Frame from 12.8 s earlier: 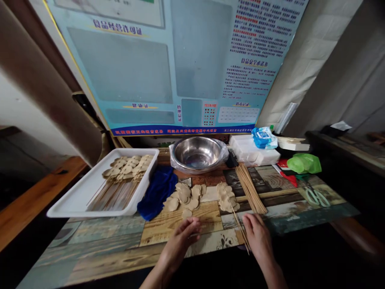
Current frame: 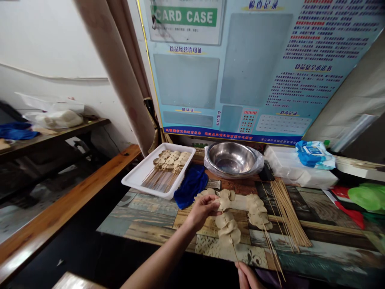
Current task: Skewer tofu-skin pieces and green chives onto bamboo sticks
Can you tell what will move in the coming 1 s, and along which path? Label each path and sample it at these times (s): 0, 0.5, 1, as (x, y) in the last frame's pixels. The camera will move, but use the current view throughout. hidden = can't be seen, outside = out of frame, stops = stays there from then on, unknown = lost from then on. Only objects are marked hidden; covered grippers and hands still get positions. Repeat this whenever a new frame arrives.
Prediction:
bunch of beige tofu-skin slices: (227, 226) (226, 225) (233, 222)

